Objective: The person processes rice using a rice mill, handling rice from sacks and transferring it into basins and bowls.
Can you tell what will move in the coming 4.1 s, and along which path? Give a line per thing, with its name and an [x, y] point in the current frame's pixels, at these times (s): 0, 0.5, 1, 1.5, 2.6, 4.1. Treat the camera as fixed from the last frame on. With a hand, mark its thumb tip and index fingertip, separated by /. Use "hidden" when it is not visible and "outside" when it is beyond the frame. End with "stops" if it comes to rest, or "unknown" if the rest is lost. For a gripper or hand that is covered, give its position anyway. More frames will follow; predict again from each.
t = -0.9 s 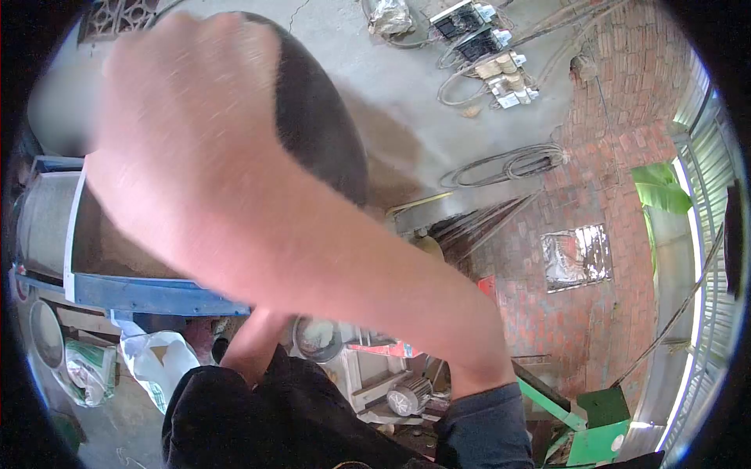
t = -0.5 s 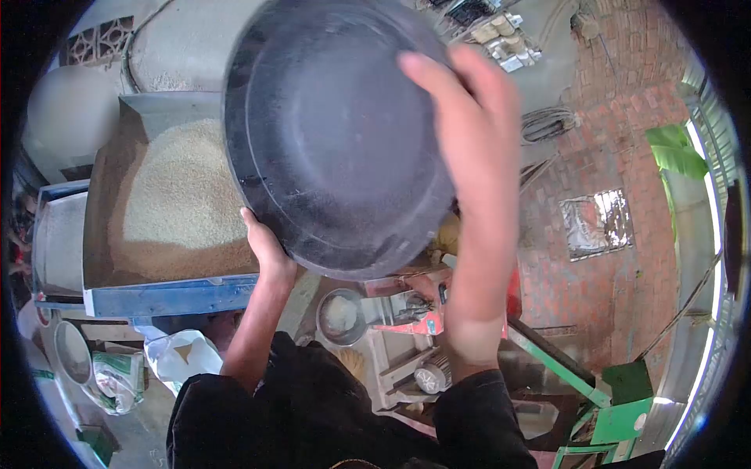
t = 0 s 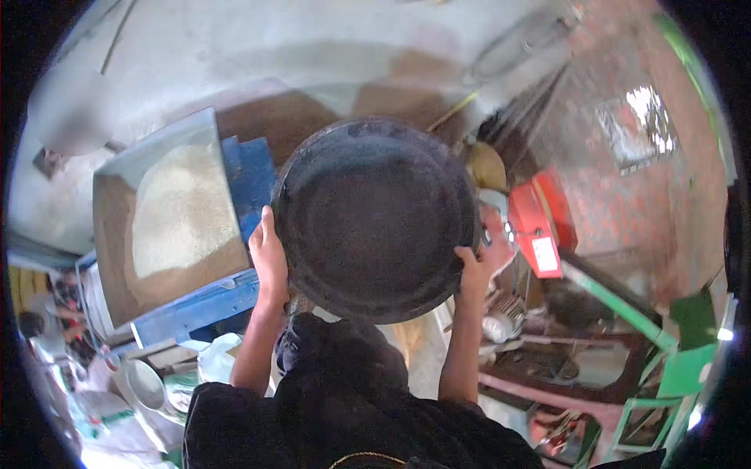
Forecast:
black plastic basin: [375, 220] [392, 274] [383, 267] [377, 292] [399, 278] [397, 281]
shiny metal basin: [394, 281] [394, 281] [394, 281] [394, 281] [370, 276] [375, 282]
left hand: [264, 209]/[280, 225] [360, 229]/[355, 242] [383, 251]/[376, 252] [383, 285]/[376, 286] [348, 277]/[345, 277] [358, 284]/[353, 284]
right hand: [460, 250]/[461, 240] [452, 309]/[448, 311] [422, 307]/[417, 308] [384, 326]/[378, 329] [403, 299]/[402, 296] [389, 315]/[386, 318]

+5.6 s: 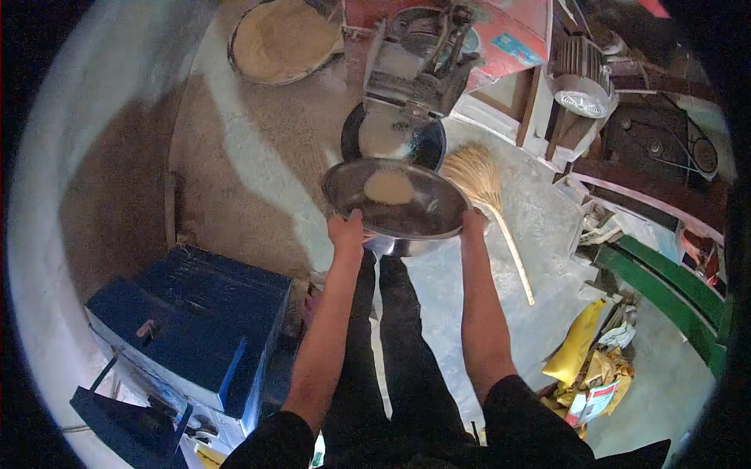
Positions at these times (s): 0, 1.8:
shiny metal basin: [397, 205] [435, 181]
left hand: [358, 208]/[357, 217] [408, 216]/[405, 218]

